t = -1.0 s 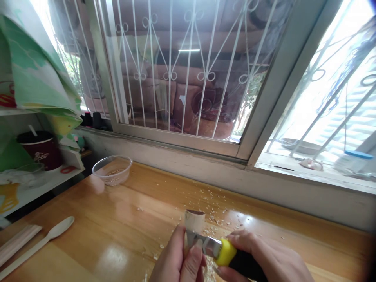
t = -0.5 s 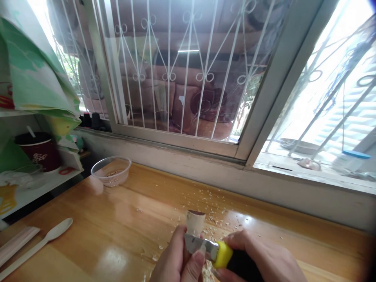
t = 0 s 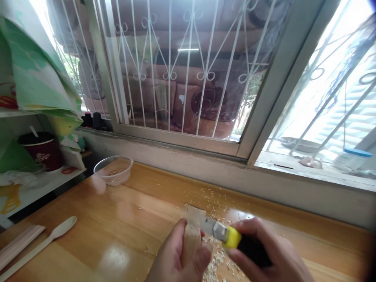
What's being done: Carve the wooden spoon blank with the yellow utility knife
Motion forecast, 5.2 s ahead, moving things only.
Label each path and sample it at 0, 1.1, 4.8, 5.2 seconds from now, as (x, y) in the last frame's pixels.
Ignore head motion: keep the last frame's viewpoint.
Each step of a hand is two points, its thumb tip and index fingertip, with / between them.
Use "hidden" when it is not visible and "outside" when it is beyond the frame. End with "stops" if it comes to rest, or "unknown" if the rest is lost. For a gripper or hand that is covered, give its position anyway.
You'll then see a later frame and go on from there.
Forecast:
pale wooden spoon blank: hidden (212, 218) (209, 246) (209, 242)
yellow and black utility knife: hidden (248, 268) hidden outside

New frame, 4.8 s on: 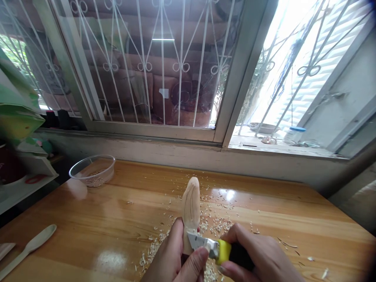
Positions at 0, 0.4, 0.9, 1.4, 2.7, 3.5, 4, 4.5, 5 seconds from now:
left hand: (205, 242)/(198, 242) (202, 233)/(196, 239) stops

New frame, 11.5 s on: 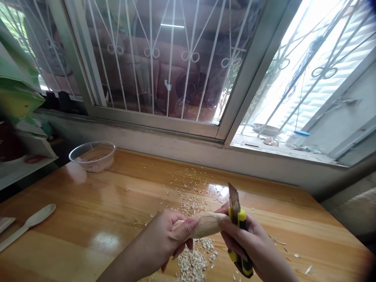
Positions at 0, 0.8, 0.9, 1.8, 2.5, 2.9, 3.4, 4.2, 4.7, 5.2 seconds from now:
pale wooden spoon blank: (201, 225) (188, 224) (189, 224) (192, 231) (190, 229) (189, 227) (189, 226) (188, 224) (188, 221) (187, 217)
yellow and black utility knife: (239, 230) (231, 228) (227, 226) (223, 243) (221, 240) (219, 237) (217, 234) (241, 211) (243, 210) (226, 229)
left hand: (199, 216)/(191, 247) (200, 219)/(201, 230) (206, 228)/(204, 229) (206, 233)/(200, 229) (209, 229)/(201, 239) (205, 227)/(197, 236) (201, 225)/(196, 229) (210, 220)/(198, 226) (218, 239)/(195, 220) (211, 223)/(196, 219)
right hand: (221, 216)/(216, 219) (224, 232)/(221, 234) (221, 232)/(221, 227) (217, 255)/(212, 226) (214, 251)/(211, 225) (211, 247)/(209, 227) (210, 244)/(208, 225) (234, 216)/(233, 205) (236, 212)/(233, 215) (220, 236)/(214, 227)

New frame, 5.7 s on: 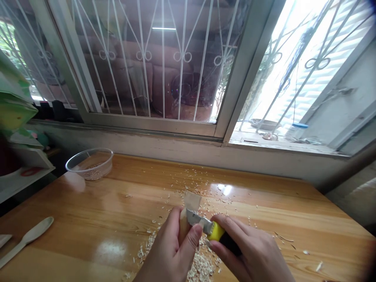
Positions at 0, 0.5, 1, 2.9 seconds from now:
pale wooden spoon blank: (186, 222) (187, 221) (187, 222) (174, 206)
left hand: (202, 222)/(197, 222) (201, 222)/(197, 222) (199, 221)/(195, 227) (179, 209)/(174, 220)

